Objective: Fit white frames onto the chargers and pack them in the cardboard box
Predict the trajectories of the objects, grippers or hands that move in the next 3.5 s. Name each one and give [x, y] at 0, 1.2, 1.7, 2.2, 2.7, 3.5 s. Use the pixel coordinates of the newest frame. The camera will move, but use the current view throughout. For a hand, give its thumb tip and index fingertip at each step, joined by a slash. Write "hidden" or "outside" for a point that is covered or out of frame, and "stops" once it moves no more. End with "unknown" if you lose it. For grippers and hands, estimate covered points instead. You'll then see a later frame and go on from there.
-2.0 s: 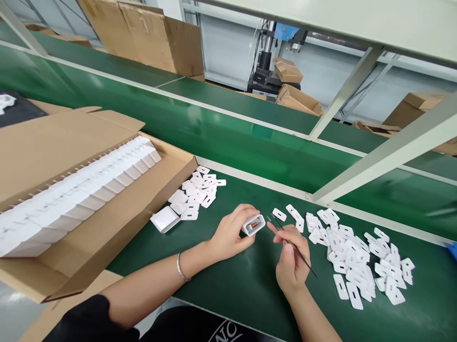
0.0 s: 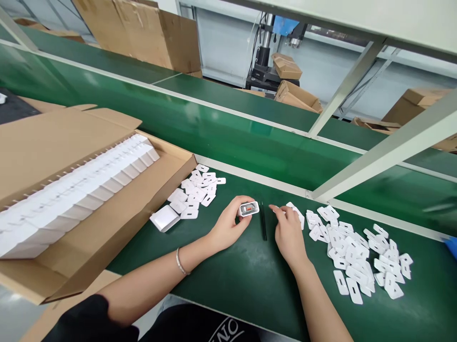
white charger: [248, 209] [256, 230] [259, 228] [260, 227] [255, 221] [169, 143]
left hand: [249, 214]/[255, 204] [254, 230]/[266, 223] [259, 224]/[269, 224] [259, 227]/[269, 221] [247, 206]/[264, 208] [179, 150]/[168, 137]
right hand: [280, 220]/[270, 206] [264, 225]/[256, 220] [271, 222]/[259, 219] [266, 223]/[259, 220] [256, 228]/[257, 212] [268, 217]/[277, 201]

